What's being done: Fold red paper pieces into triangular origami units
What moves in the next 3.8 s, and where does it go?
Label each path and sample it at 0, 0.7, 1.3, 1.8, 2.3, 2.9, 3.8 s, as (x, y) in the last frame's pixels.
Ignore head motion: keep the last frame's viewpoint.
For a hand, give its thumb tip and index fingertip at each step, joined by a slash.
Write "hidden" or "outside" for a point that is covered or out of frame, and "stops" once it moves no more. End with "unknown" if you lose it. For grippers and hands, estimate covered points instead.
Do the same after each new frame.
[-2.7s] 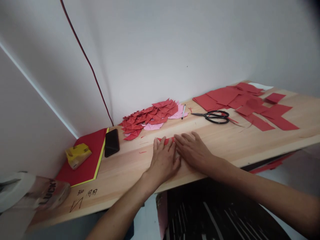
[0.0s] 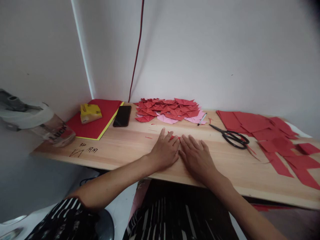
small folded red paper piece: (174, 139) (175, 137) (175, 135) (177, 133) (180, 133) (171, 130) (173, 134)
left hand: (178, 152)/(180, 141) (172, 140)/(173, 125) (170, 137)/(172, 133) (171, 136)/(171, 129) (173, 138)/(174, 132) (173, 131)/(175, 129) (174, 136)/(176, 135)
right hand: (181, 150)/(180, 140) (181, 141)/(181, 132) (183, 136)/(181, 135) (185, 137)/(183, 135) (185, 137)/(183, 133) (184, 133)/(183, 126) (179, 140)/(181, 138)

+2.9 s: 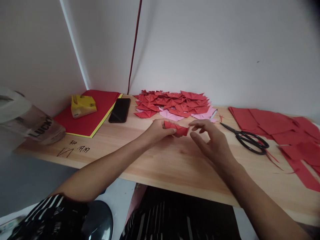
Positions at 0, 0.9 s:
left hand: (179, 131)/(180, 128) (181, 138)/(182, 136)
right hand: (193, 134)/(192, 126) (186, 142)/(189, 140)

